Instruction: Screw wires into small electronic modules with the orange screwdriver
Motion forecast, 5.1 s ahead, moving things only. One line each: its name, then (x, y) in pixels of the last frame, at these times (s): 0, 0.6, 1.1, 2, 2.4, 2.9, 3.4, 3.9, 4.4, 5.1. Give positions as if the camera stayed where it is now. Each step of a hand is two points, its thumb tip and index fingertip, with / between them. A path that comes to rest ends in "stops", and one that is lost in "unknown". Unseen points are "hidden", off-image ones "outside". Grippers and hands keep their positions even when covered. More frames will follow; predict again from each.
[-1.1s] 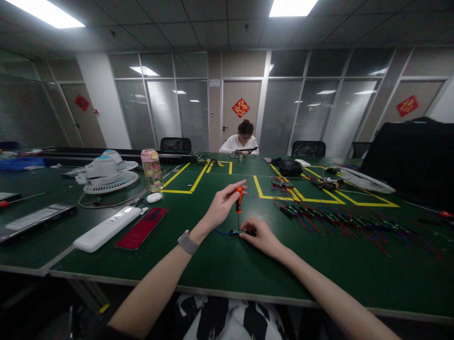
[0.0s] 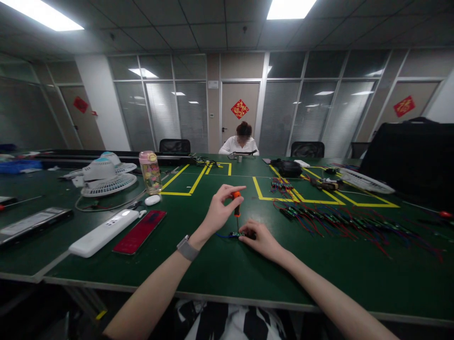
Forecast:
left hand: (242, 197)/(244, 186) (242, 198)/(246, 186) (241, 196)/(247, 186) (242, 197)/(244, 187) (239, 194)/(244, 185) (241, 197)/(246, 185) (239, 194)/(241, 185) (235, 191)/(241, 182) (242, 196)/(243, 188) (240, 191)/(218, 172)

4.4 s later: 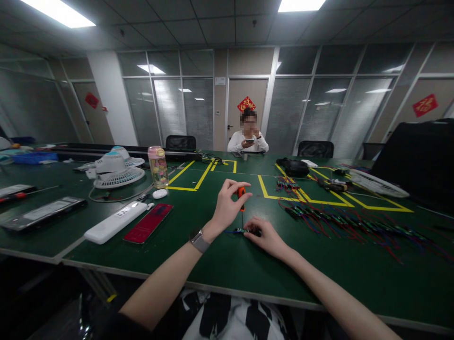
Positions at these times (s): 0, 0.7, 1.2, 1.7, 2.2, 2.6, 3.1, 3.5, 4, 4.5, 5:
left hand: (249, 193)/(250, 185) (247, 188)/(224, 168) (245, 188)/(224, 168) (248, 191)/(252, 183) (251, 194)/(257, 183) (251, 195)/(254, 182) (249, 193)/(255, 182) (248, 193)/(253, 181) (249, 193)/(252, 184) stops

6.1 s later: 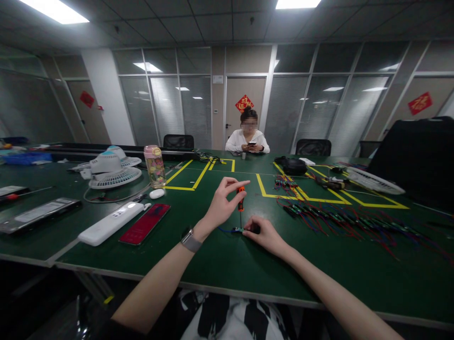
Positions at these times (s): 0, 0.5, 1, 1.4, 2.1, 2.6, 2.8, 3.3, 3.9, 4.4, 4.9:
right hand: (244, 233)/(245, 231) (244, 232)/(243, 230) (244, 232)/(244, 231) (244, 232)/(245, 231) (244, 231)/(243, 230) (243, 232)/(242, 230) (243, 232)/(242, 230) (244, 232)/(243, 230) (244, 232)/(242, 230) (245, 232)/(243, 229) (242, 226)/(242, 216)

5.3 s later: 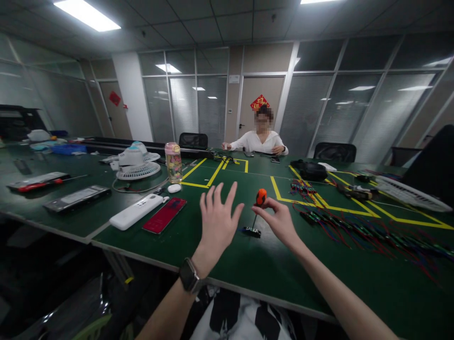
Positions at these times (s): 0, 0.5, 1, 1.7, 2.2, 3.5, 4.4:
left hand: (241, 204)/(236, 183) (208, 215)/(198, 201) (205, 213)/(194, 202) (244, 214)/(249, 190) (216, 206)/(208, 189) (258, 193)/(265, 183) (258, 188)/(263, 182)
right hand: (254, 205)/(259, 210) (258, 205)/(260, 208) (258, 206)/(260, 208) (255, 208)/(257, 210) (256, 206)/(255, 209) (248, 231)/(249, 216) (255, 232)/(255, 231)

